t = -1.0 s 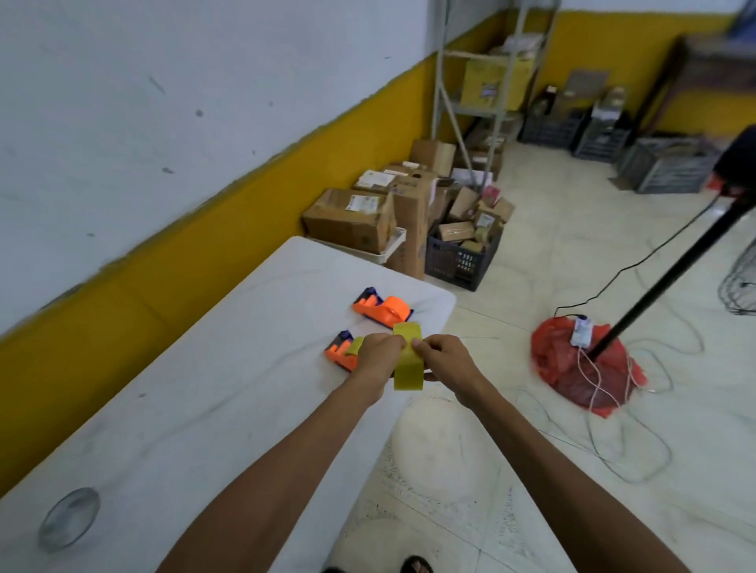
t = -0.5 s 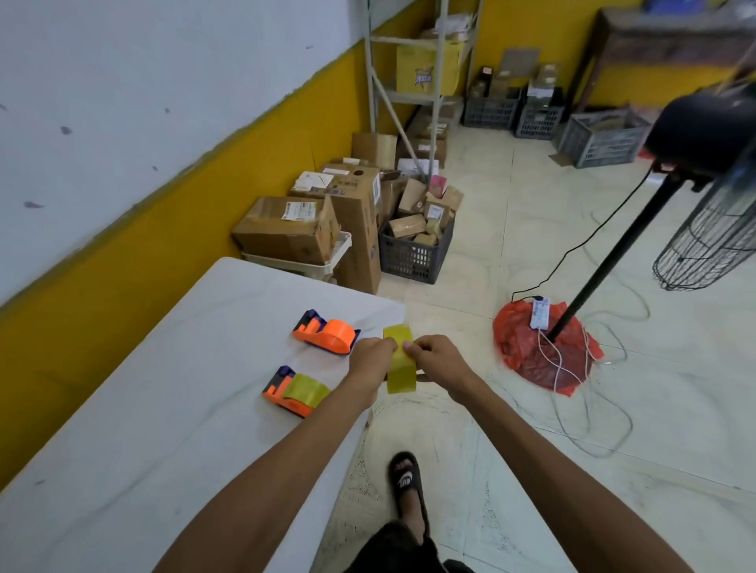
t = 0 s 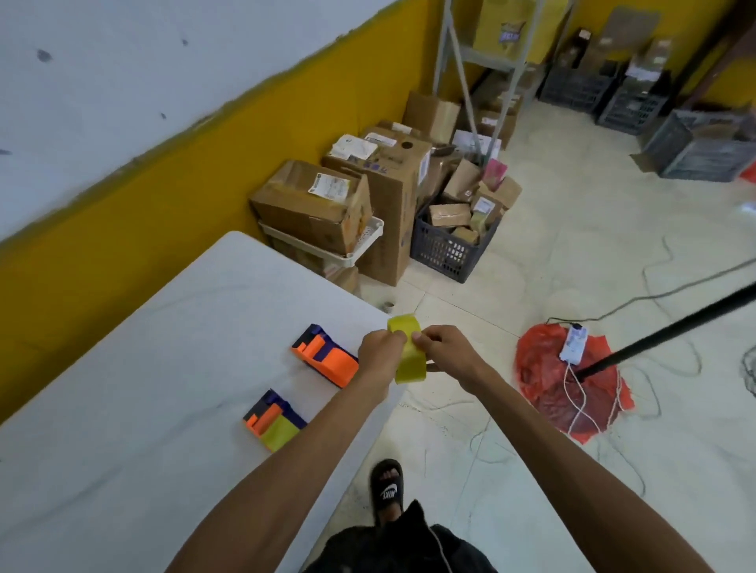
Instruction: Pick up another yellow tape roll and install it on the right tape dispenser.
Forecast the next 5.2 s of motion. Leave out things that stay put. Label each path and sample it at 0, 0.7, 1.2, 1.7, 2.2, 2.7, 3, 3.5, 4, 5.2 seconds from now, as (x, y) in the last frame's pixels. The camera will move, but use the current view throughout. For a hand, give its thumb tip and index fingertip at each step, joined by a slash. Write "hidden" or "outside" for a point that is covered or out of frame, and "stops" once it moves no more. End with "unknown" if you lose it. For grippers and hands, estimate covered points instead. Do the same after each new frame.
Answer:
yellow tape roll: (408, 348) (361, 329) (352, 320) (351, 332) (348, 335) (343, 345) (341, 348) (339, 348) (335, 343) (337, 357)
left hand: (404, 336)/(408, 344) (353, 321)/(356, 324) (338, 324)/(343, 326) (340, 374)/(343, 372) (323, 359)/(331, 353) (331, 349)/(340, 348) (336, 351)/(339, 357) (335, 353)/(338, 362) (342, 328)/(341, 354) (352, 342)/(335, 380)
right hand: (414, 333)/(416, 352) (360, 315)/(369, 329) (348, 311)/(359, 320) (348, 323)/(363, 325) (346, 323)/(359, 334) (338, 338)/(359, 343) (329, 326)/(331, 328) (313, 328)/(322, 330) (313, 339)/(319, 344) (305, 311)/(304, 306)

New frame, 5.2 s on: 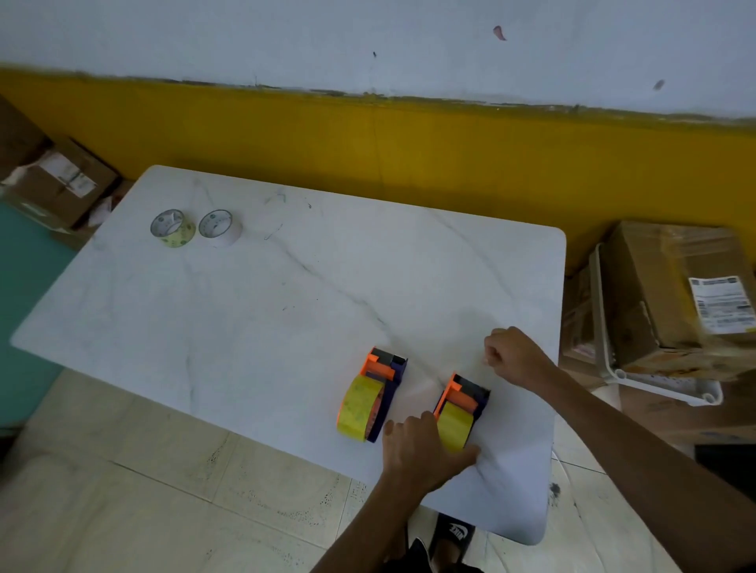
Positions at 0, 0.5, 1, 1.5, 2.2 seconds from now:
yellow tape roll: (454, 428) (444, 438) (429, 461) (441, 420) (448, 406)
orange and blue tape dispenser: (461, 409) (450, 414) (446, 432) (456, 397) (455, 401)
left hand: (476, 443)/(429, 433) (453, 465)/(421, 441) (441, 492)/(423, 462) (469, 435)/(436, 433) (472, 410)/(438, 418)
right hand: (497, 360)/(498, 362) (492, 322)/(498, 322) (476, 383)/(484, 388) (456, 401)/(436, 402) (473, 448)/(432, 469)

